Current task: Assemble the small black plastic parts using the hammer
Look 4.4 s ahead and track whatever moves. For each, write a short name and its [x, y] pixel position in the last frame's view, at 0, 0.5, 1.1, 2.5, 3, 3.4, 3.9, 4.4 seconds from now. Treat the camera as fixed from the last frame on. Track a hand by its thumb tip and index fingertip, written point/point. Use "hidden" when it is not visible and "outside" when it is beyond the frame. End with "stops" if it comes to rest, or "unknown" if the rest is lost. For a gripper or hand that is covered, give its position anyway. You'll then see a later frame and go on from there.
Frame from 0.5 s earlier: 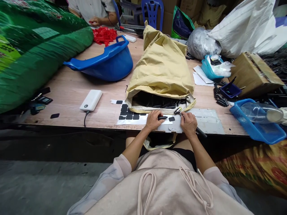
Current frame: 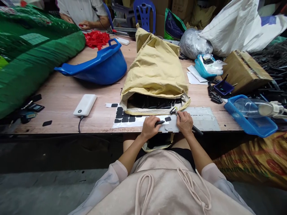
small hammer with black handle: [174, 111] [175, 111] [175, 111] [163, 118] [166, 116] [171, 113] [176, 111] [176, 111]
slim black plastic part: hidden hidden hidden [157, 119] [159, 119] [159, 119] [159, 120] [164, 143]
left hand: [160, 124]/[160, 123] [157, 144]/[160, 140] [143, 105]/[141, 105] [161, 121]/[161, 118] [161, 120]/[161, 118] [160, 121]/[160, 119] [160, 122]/[160, 119] [165, 144]/[166, 142]
right hand: [178, 115]/[177, 112] [178, 115]/[177, 112] [178, 115]/[177, 112] [167, 122]/[163, 117] [169, 121]/[166, 116] [175, 117]/[172, 113] [179, 115]/[178, 111] [178, 115]/[178, 111]

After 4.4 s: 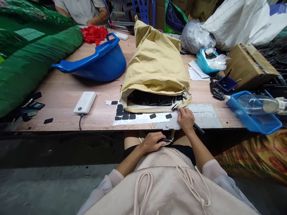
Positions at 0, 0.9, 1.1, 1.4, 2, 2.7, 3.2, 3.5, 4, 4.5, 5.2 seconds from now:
small hammer with black handle: [177, 108] [176, 108] [176, 108] [176, 108] [175, 108] [164, 115] [171, 111] [176, 109] stops
slim black plastic part: hidden hidden [161, 102] [159, 117] stops
left hand: [166, 141]/[166, 139] [162, 103]/[162, 102] [161, 104]/[161, 102] [160, 118]/[160, 116] [161, 118]/[161, 115] [161, 117]/[162, 115] [160, 118]/[161, 115] stops
right hand: [179, 112]/[179, 108] [179, 112]/[178, 109] [179, 112]/[178, 109] [179, 112]/[179, 108] [177, 113]/[175, 108] [167, 119]/[164, 115] [174, 115]/[172, 110] [180, 112]/[178, 109] [178, 113]/[177, 110] stops

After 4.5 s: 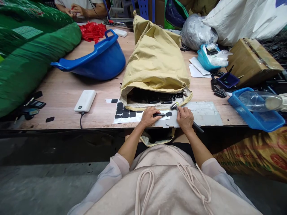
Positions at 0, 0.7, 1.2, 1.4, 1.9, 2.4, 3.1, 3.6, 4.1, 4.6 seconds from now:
small hammer with black handle: [176, 107] [174, 107] [164, 114] [165, 112] [164, 115] [168, 112] [176, 104] stops
slim black plastic part: [159, 115] [159, 115] [157, 114] [158, 114] [158, 115] [160, 116] [159, 117] [159, 116] [159, 115] [161, 135]
left hand: [160, 116]/[160, 114] [160, 116]/[160, 114] [160, 117]/[160, 114] [160, 116]/[160, 113] [160, 115]/[160, 116] [160, 114]/[160, 116] [160, 115]/[160, 116] [160, 117]/[161, 115] [160, 115]/[160, 115] [160, 138]/[162, 136]
right hand: [178, 111]/[177, 107] [178, 111]/[176, 108] [169, 116]/[165, 112] [169, 117]/[165, 113] [169, 118]/[166, 114] [171, 117]/[167, 114] [179, 109]/[177, 106] stops

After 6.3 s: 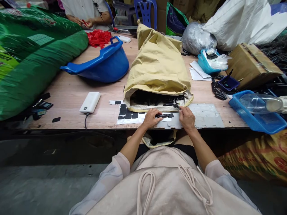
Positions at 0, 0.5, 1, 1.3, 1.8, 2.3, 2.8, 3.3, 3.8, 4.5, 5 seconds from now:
small hammer with black handle: [177, 106] [166, 113] [165, 114] [166, 114] [178, 107] [178, 108] [177, 108] [177, 108] [177, 108] [177, 108] [166, 115]
slim black plastic part: [162, 116] [160, 115] [159, 115] [160, 115] [162, 115] [162, 115] [165, 138] hidden hidden hidden hidden
slim black plastic part: hidden hidden hidden hidden hidden hidden hidden hidden [157, 104] [161, 118] [160, 116]
left hand: [162, 118]/[162, 115] [162, 117]/[162, 115] [161, 116]/[163, 115] [161, 116]/[163, 114] [160, 117]/[162, 114] [161, 116]/[162, 115] [164, 139]/[164, 137] [162, 114]/[161, 115] [158, 106]/[157, 105] [161, 120]/[161, 117] [163, 118]/[163, 116]
right hand: [180, 111]/[178, 107] [169, 117]/[166, 113] [168, 118]/[165, 113] [170, 118]/[167, 114] [182, 111]/[180, 107] [180, 112]/[179, 108] [180, 112]/[179, 108] [180, 113]/[179, 108] [179, 113]/[178, 109] [181, 112]/[179, 108] [168, 119]/[165, 115]

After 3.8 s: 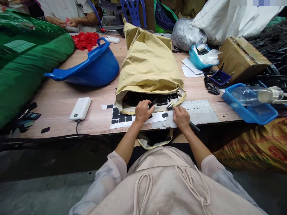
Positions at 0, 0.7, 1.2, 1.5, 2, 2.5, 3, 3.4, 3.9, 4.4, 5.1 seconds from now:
small hammer with black handle: [172, 106] [171, 106] [160, 114] [158, 116] [164, 112] [174, 105] stops
slim black plastic part: [152, 105] [156, 118] [156, 116] [155, 117] [157, 116] [157, 117] [157, 114] [157, 115] [163, 139] hidden hidden
slim black plastic part: hidden hidden hidden hidden hidden hidden hidden hidden hidden [142, 108] [156, 116]
left hand: [152, 106]/[151, 105] [157, 120]/[157, 117] [159, 118]/[158, 116] [158, 118]/[158, 117] [158, 118]/[158, 116] [157, 118]/[157, 117] [153, 114]/[153, 120] [153, 113]/[153, 120] [163, 140]/[162, 138] [145, 107]/[145, 107] [157, 118]/[157, 116]
right hand: [174, 111]/[173, 107] [176, 110]/[174, 107] [163, 119]/[160, 115] [162, 120]/[159, 116] [168, 116]/[165, 111] [178, 110]/[176, 106] stops

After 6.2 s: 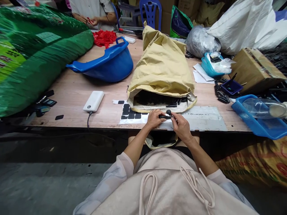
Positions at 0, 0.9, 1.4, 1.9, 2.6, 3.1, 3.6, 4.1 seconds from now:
small hammer with black handle: [170, 113] [180, 109] [180, 109] [180, 109] [180, 109] [180, 109] [168, 116] [170, 116]
slim black plastic part: [164, 116] [164, 118] [165, 131] hidden hidden hidden hidden hidden
slim black plastic part: hidden hidden hidden hidden [161, 110] [163, 118] stops
left hand: [165, 119]/[165, 116] [163, 120]/[164, 117] [165, 132]/[165, 129] [162, 118]/[162, 116] [160, 112]/[160, 110] [164, 120]/[164, 118] stops
right hand: [172, 119]/[169, 114] [184, 115]/[182, 109] [183, 114]/[182, 109] [182, 114]/[181, 109] [183, 114]/[181, 109] [183, 114]/[181, 109] [171, 121]/[167, 116] [173, 121]/[170, 115]

